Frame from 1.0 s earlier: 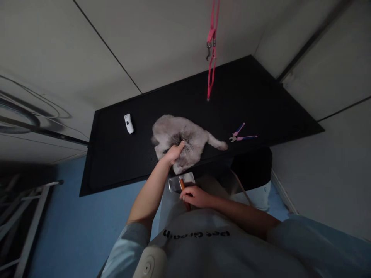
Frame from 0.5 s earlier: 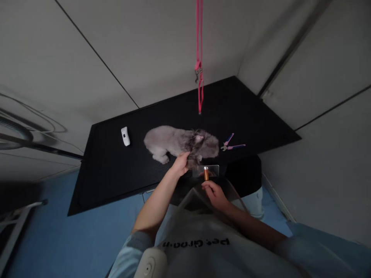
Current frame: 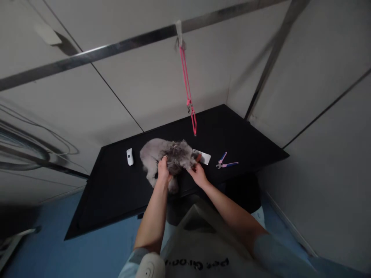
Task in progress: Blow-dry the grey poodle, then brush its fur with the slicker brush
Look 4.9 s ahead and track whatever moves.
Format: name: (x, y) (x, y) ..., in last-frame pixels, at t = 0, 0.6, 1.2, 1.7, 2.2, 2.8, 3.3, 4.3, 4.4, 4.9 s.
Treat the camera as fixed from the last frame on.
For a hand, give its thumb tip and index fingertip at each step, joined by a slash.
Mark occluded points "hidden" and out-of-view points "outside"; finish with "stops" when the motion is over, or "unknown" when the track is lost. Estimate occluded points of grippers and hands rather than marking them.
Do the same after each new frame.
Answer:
slicker brush with orange handle: (200, 158) (179, 140) (173, 158) (169, 152) (168, 158) (174, 166) (175, 151) (170, 157) (176, 144) (175, 156)
grey poodle: (168, 158) (161, 151) (164, 147) (164, 147) (164, 146) (168, 148) (166, 144) (170, 141) (168, 146) (168, 142)
left hand: (166, 156)/(169, 155) (159, 158)/(154, 151) (158, 136)/(156, 145) (155, 131)/(151, 139) (155, 131)/(151, 140) (162, 127)/(157, 133) (167, 123)/(162, 130) (168, 123)/(162, 129) (168, 123)/(162, 129) (165, 124)/(159, 131)
right hand: (188, 168)/(189, 163) (170, 153)/(174, 160) (172, 169)/(167, 169) (171, 168)/(165, 167) (167, 172)/(161, 167) (172, 186)/(171, 176) (174, 154)/(172, 154) (183, 159)/(180, 166) (178, 157)/(177, 162) (175, 160)/(170, 161)

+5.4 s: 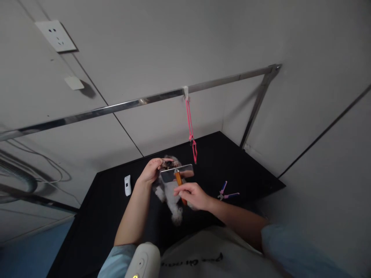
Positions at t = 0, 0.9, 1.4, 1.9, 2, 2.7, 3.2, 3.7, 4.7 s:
slicker brush with orange handle: (179, 178) (176, 201) (176, 193) (180, 185) (180, 197) (187, 206) (178, 197) (179, 197) (191, 198)
grey poodle: (170, 184) (174, 182) (177, 179) (173, 184) (175, 183) (172, 190) (166, 187) (166, 187) hidden
left hand: (165, 162)/(159, 170) (173, 163)/(169, 168) (175, 163)/(171, 169) (166, 168)/(162, 177) (165, 168)/(161, 178) (153, 181)/(156, 192) (152, 195)/(151, 205) (152, 197)/(149, 205) unknown
right hand: (178, 198)/(174, 197) (171, 209)/(165, 205) (176, 211)/(169, 207) (180, 204)/(175, 205) (180, 204)/(175, 206) (191, 222)/(184, 206) (187, 194)/(188, 192) (189, 186)/(189, 184) (182, 187)/(183, 185)

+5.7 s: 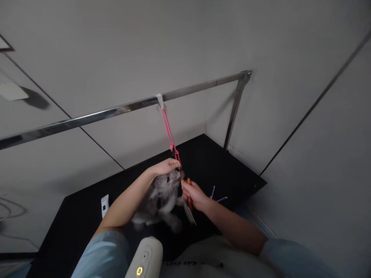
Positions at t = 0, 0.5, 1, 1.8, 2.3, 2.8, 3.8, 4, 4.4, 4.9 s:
slicker brush with orange handle: (190, 203) (173, 177) (176, 173) (178, 170) (173, 169) (176, 163) (183, 177) (183, 177) (183, 173) (186, 170)
grey poodle: (161, 197) (156, 197) (156, 196) (160, 200) (162, 202) (169, 202) (173, 207) (172, 206) stops
left hand: (182, 166)/(178, 170) (171, 160)/(169, 163) (162, 159)/(159, 162) unknown
right hand: (180, 185)/(183, 193) (176, 180)/(177, 179) (178, 173)/(179, 172) (179, 172)/(180, 172) (177, 169)/(178, 168) (175, 161)/(176, 159) (185, 180)/(186, 179) (183, 178)/(184, 178) (179, 180)/(180, 178) (186, 175)/(187, 175)

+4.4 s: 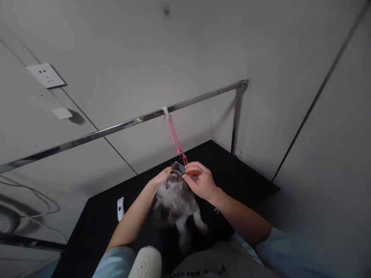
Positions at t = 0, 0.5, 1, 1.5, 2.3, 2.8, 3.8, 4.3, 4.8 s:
slicker brush with orange handle: (185, 171) (188, 170) (175, 196) (176, 210) (178, 213) (187, 209) (181, 199) (192, 246) (198, 236)
grey poodle: (177, 202) (177, 201) (178, 206) (178, 200) (175, 195) (175, 210) (177, 209) (177, 206) (173, 206)
left hand: (180, 173)/(176, 174) (175, 171)/(174, 177) (177, 174)/(175, 182) (180, 175)/(178, 182) (175, 170)/(175, 175) (178, 195)/(178, 202) (179, 218)/(184, 214) (173, 216)/(181, 223) unknown
right hand: (182, 178)/(183, 176) (188, 174)/(190, 174) (175, 219)/(170, 219) (175, 222)/(168, 218) (182, 232)/(176, 229) (191, 231)/(186, 230) (181, 208)/(177, 204) (199, 264)/(190, 266) (199, 249)/(192, 249)

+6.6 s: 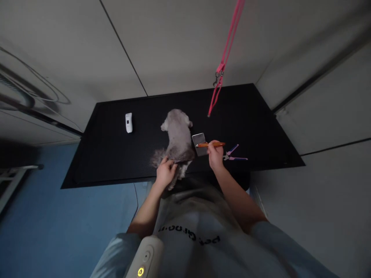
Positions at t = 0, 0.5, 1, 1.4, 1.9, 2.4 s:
slicker brush with orange handle: (203, 145) (179, 154) (175, 170) (183, 153) (176, 154) (185, 142)
grey poodle: (178, 143) (174, 143) (175, 142) (173, 141) (172, 135) (171, 137)
left hand: (175, 164)/(175, 164) (166, 157)/(165, 162) (163, 153)/(159, 161) (165, 153)/(163, 159) (169, 154)/(166, 156) (170, 153)/(165, 156)
right hand: (203, 146)/(205, 148) (189, 152)/(190, 153) (186, 160)/(187, 161) (188, 156)/(189, 157) (188, 145)/(188, 148) (190, 138)/(191, 140)

